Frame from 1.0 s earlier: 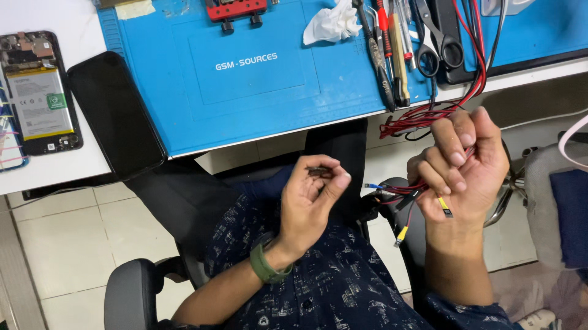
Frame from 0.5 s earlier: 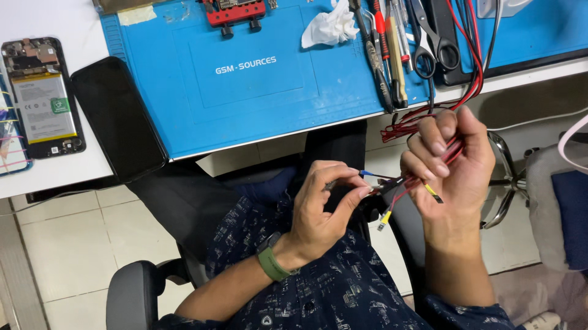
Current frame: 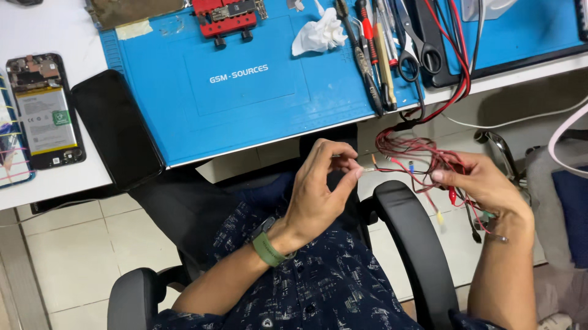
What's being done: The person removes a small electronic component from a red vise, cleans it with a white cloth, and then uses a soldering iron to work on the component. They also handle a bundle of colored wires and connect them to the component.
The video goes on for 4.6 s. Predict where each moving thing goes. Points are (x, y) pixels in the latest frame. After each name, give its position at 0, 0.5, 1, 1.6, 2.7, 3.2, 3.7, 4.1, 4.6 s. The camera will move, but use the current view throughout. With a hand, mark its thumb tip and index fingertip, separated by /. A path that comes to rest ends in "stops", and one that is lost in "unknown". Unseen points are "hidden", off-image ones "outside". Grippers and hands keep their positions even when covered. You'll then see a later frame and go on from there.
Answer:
bundle of red and black power leads: (424, 158) (396, 142) (375, 140) (375, 129) (384, 130) (424, 172) (401, 124) (393, 126) (402, 140)
small dark circuit board: (291, 173) (254, 159) (213, 144) (206, 149) (218, 202) hidden hidden hidden hidden
left hand: (359, 173)/(355, 163) (338, 169)/(324, 157) (267, 155)/(239, 143) (260, 159)/(229, 150) (263, 215)/(243, 207) (336, 237)/(337, 233) outside (370, 259)/(352, 251) (320, 205)/(307, 207)
right hand: (434, 178)/(435, 183) (410, 178)/(412, 153) (406, 165)/(399, 161) (380, 151)/(374, 142) (383, 158)/(389, 143) (477, 173)/(483, 157) (365, 170)/(343, 165) (416, 149)/(424, 137) (417, 132)/(422, 147)

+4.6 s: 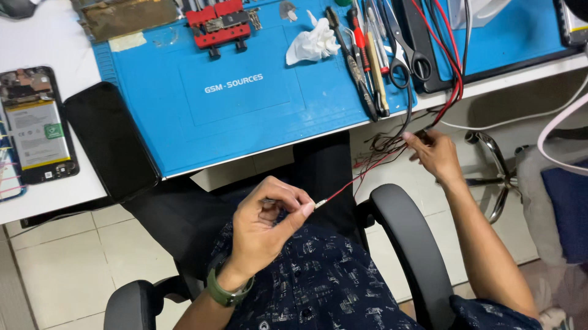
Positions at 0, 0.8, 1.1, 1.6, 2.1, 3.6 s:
bundle of red and black power leads: (390, 147) (386, 138) (386, 138) (440, 132) (371, 140) (366, 126)
left hand: (311, 213)/(299, 217) (390, 279)/(392, 282) (368, 260)/(365, 260) (365, 190)/(357, 192) (302, 178)/(289, 176) (234, 176)/(240, 169)
right hand: (406, 138)/(411, 153) (415, 170)/(421, 170) (395, 130)/(396, 132) (502, 104)/(497, 108) (385, 194)/(380, 180) (300, 156)/(297, 146)

